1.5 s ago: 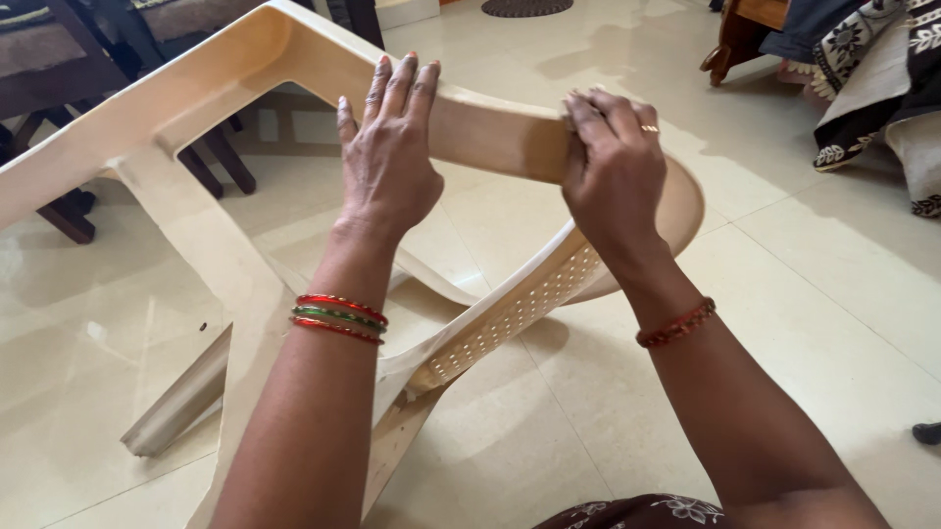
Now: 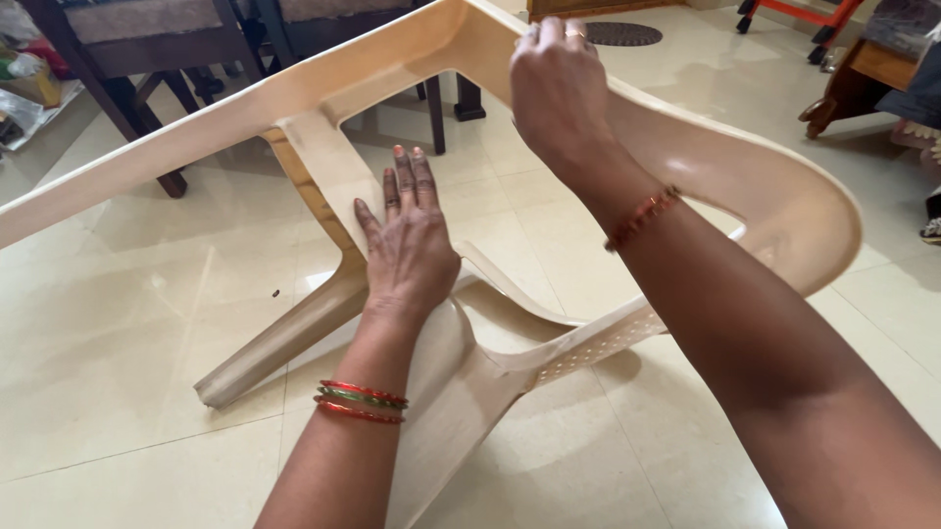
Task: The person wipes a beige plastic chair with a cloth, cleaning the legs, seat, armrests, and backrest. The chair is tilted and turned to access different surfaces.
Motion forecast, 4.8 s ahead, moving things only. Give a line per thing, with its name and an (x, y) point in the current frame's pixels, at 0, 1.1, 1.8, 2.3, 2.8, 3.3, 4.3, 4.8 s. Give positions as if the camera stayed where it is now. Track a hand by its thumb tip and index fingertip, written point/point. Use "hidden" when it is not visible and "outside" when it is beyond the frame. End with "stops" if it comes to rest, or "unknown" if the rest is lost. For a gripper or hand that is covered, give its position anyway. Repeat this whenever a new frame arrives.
beige plastic chair: (456, 287) (450, 291) (448, 292) (450, 301) (455, 300) (447, 300) (441, 296) (432, 300)
small brownish cloth: (551, 41) (520, 58) (483, 32) (567, 94) (659, 147) (460, 41) (310, 133) (344, 186)
left hand: (426, 241)/(409, 148) (434, 240)/(413, 154) (435, 238)/(413, 156) (429, 245)/(407, 160) (431, 245)/(387, 181) (441, 256)/(389, 190) (442, 239)/(356, 180) (417, 211)/(301, 182)
right hand: (535, 76)/(540, 31) (512, 101)/(492, 61) (472, 72)/(471, 22) (542, 144)/(561, 106) (659, 201)/(657, 155) (477, 68)/(473, 30) (347, 149)/(311, 131) (377, 222)/(343, 201)

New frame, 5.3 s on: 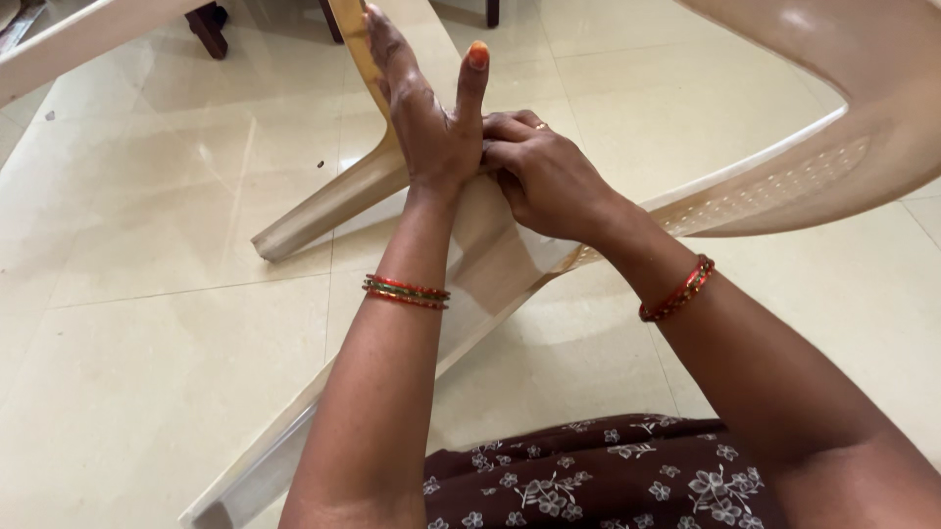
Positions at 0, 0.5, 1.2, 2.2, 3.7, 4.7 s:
small brownish cloth: (441, 86) (475, 135) (457, 199) (427, 203) (527, 205) (515, 214)
left hand: (479, 53)/(376, 10) (506, 131)/(444, 73) (468, 243)/(359, 155) (479, 248)/(362, 157) (499, 242)/(427, 171) (477, 232)/(445, 183)
right hand: (502, 168)/(477, 164) (500, 181)/(477, 168) (471, 242)/(458, 208) (430, 230)/(414, 195) (522, 233)/(521, 204) (530, 238)/(512, 217)

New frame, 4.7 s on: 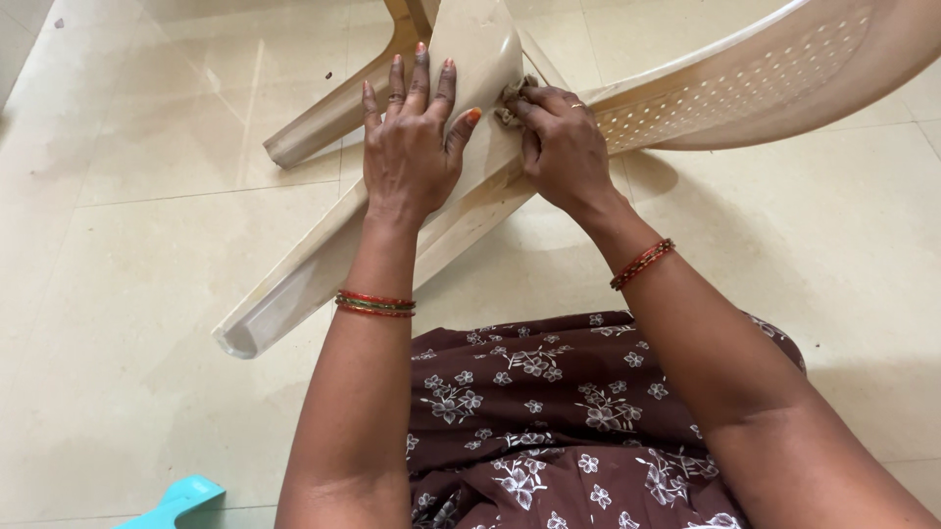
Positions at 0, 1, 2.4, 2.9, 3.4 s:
beige plastic chair: (488, 73) (483, 73) (482, 67) (482, 67) (478, 52)
small brownish cloth: (516, 100) (451, 144) (514, 94) (415, 174) outside
left hand: (477, 110)/(449, 65) (397, 147)/(386, 105) stops
right hand: (530, 126)/(513, 104) (457, 176)/(442, 145) (515, 129)/(509, 94) (435, 196)/(417, 172) (531, 16)/outside

